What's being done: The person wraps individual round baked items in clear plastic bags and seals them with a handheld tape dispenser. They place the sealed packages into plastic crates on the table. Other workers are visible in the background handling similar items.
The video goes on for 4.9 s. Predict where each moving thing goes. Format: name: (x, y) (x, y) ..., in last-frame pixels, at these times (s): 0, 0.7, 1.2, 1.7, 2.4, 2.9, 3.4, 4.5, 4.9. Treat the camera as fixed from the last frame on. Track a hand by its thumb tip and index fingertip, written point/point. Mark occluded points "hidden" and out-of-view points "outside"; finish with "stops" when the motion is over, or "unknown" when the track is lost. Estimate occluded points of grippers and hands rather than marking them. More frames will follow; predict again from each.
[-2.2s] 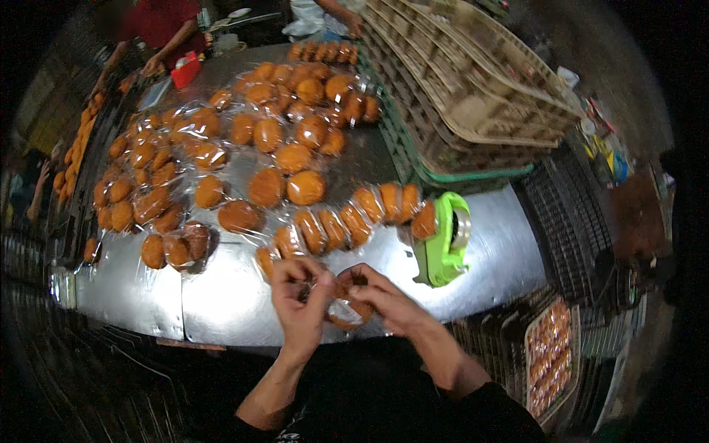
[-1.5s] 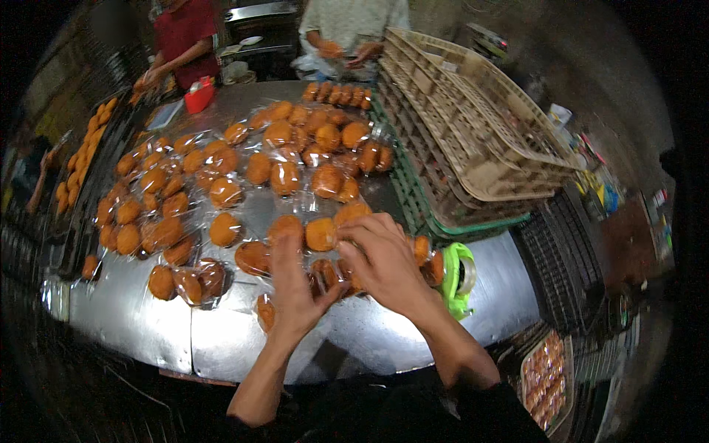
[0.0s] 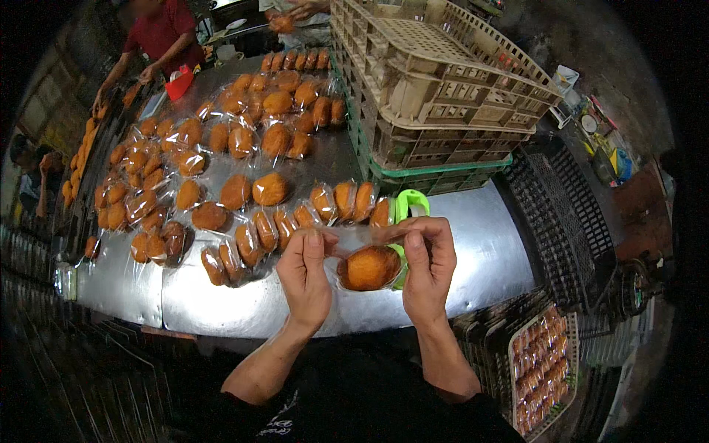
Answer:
round bun in clear bag: (369, 268) (293, 300) (276, 288) (325, 261) (336, 281) (225, 257) (168, 265) hidden hidden
bunch of bagged buns: (240, 251) (240, 251) (240, 251) (240, 251) (240, 251) (240, 251) (240, 251) (494, 27) (500, 94)
left hand: (307, 237)/(328, 242) (295, 263)/(298, 250) (269, 257)/(257, 235) (309, 232)/(293, 243) (325, 253)/(307, 253) (221, 250)/(200, 256) (182, 269)/(168, 259) (490, 46)/(462, 9) (443, 89)/(435, 71)
right hand: (406, 235)/(401, 233) (322, 271)/(331, 257) (284, 268)/(285, 247) (350, 234)/(358, 221) (361, 280)/(360, 280) (236, 258)/(241, 240) (245, 224)/(251, 208) (505, 53)/(493, 17) (501, 64)/(485, 60)

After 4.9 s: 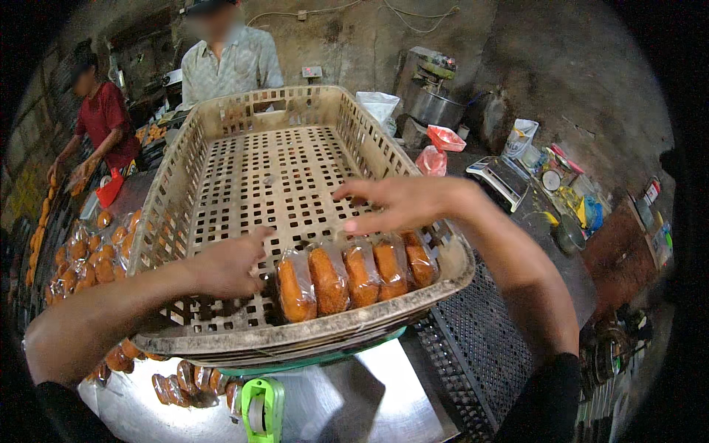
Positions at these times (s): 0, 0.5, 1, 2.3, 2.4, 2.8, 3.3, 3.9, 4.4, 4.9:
bunch of bagged buns: (357, 275) (348, 271) hidden hidden hidden (362, 251) stops
bunch of bagged buns: (188, 382) (188, 382) (184, 380) (190, 407) (180, 408) (129, 176) (234, 271) (237, 285) (206, 296) hidden
left hand: (270, 279)/(276, 237) (287, 278)/(267, 249) (189, 407)/(164, 350) (189, 429)/(170, 389) (185, 428)/(166, 394) (123, 260)/(110, 133) (232, 305)/(220, 239) (290, 266)/(279, 234) (159, 363)/(131, 299) (132, 384)/(137, 375)
right hand: (353, 230)/(351, 206) (404, 353)/(405, 289) (208, 404)/(185, 363) (217, 417)/(188, 382) (205, 415)/(179, 387) (170, 248)/(134, 156) (263, 306)/(227, 221) (518, 357)/(536, 301) (217, 428)/(219, 415) (158, 359)/(158, 336)

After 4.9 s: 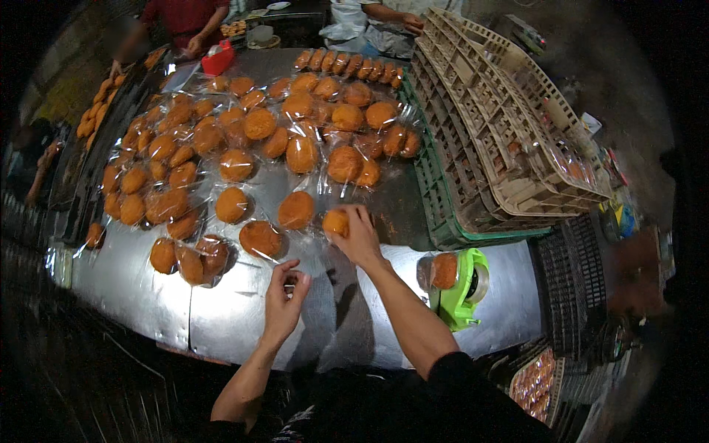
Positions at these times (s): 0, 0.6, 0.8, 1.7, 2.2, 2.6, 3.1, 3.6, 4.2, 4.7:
golden bun in clear bag: (338, 223) (400, 290) (417, 319) (497, 329) (430, 339) (391, 347) (397, 317) (419, 312) (403, 296) (424, 261)
left hand: (304, 273)/(299, 261) (362, 256)/(373, 250) (397, 292)/(398, 279) (473, 293)/(468, 288) (413, 319)/(410, 314) (390, 322)/(378, 299) (387, 298)/(369, 293) (416, 288)/(402, 283) (406, 293)/(393, 275) (319, 214)/(284, 185)
right hand: (331, 239)/(342, 209) (410, 302)/(441, 269) (441, 307)/(444, 294) (534, 306)/(526, 300) (436, 340)/(451, 314) (403, 322)/(408, 316) (469, 305)/(480, 296) (454, 328)/(447, 336) (430, 309)/(433, 297) (444, 295)/(448, 287)

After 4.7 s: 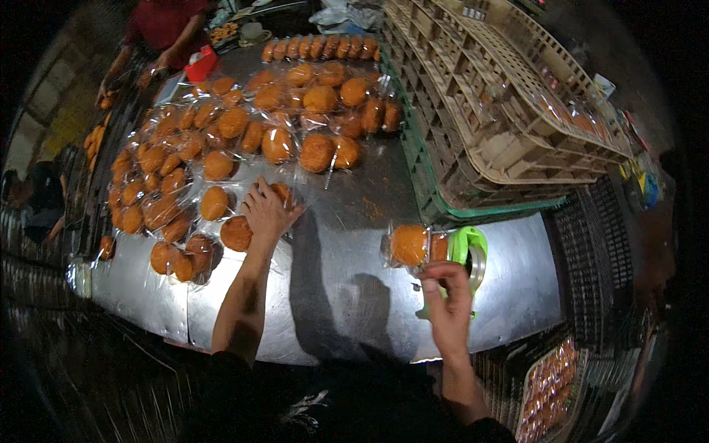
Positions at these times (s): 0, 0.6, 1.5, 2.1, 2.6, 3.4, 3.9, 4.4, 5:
brown bun in clear bag: (278, 197) (389, 334) (346, 354) (361, 330) (394, 320) (354, 279) (402, 236) stops
round bun in clear bag: (317, 153) (317, 153) (317, 153) (317, 153) (317, 153) (317, 153) (318, 145) (328, 229) (452, 309)
left hand: (300, 203)/(261, 178) (356, 296)/(357, 282) (349, 342)/(344, 331) (355, 304)/(339, 309) (382, 297)/(363, 293) (354, 280)/(342, 249) (341, 243)/(337, 224) (330, 235)/(315, 200) (438, 286)/(434, 274)
right hand: (425, 285)/(431, 276) (419, 313)/(422, 299) (359, 346)/(362, 327) (384, 302)/(398, 283) (472, 285)/(467, 292) (396, 294)/(403, 286) (302, 173)/(306, 147) (341, 239)/(376, 189) (471, 315)/(471, 304)

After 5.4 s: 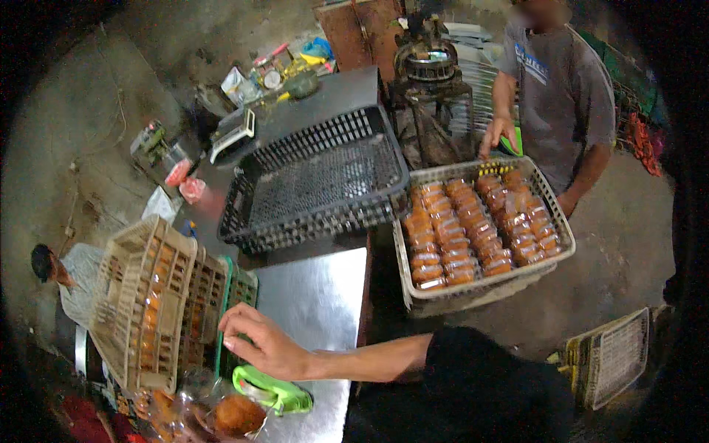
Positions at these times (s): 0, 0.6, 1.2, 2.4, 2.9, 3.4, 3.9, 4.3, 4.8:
round bun in clear bag: (238, 416) (242, 414) outside outside outside outside outside outside (239, 436)
left hand: (188, 426)/(183, 414) (191, 425)/(186, 421) outside outside outside outside outside (241, 440)/(231, 438) outside
right hand: (221, 352)/(225, 349) (216, 388)/(218, 382) outside outside (236, 430)/(231, 418) (296, 383)/(308, 382) outside/(247, 442) (227, 420)/(225, 413) (214, 416)/(197, 406)

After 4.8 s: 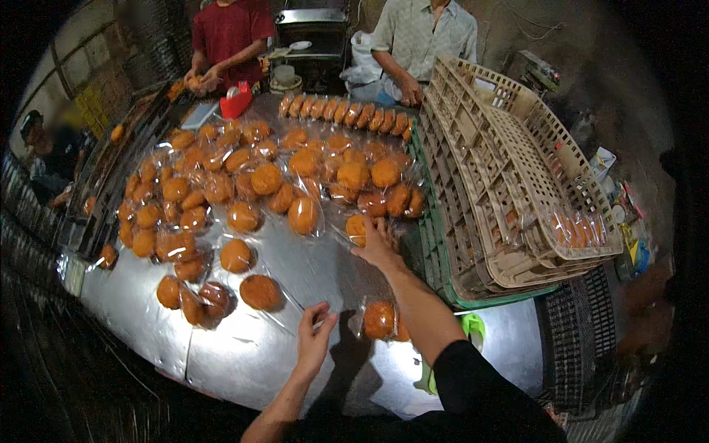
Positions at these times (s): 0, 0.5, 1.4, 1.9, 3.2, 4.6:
golden bun in clear bag: (360, 230) (399, 335) (409, 399) (423, 433) (416, 371) (373, 364)
left hand: (334, 314)/(326, 303) (368, 319)/(380, 312) (386, 369)/(388, 361) (432, 425)/(426, 401) (422, 356)/(408, 359) (372, 337)/(352, 341)
right hand: (359, 242)/(369, 217) (411, 352)/(423, 334) (446, 372)/(443, 367) (468, 411)/(460, 407) (428, 352)/(435, 348) (384, 345)/(392, 333)

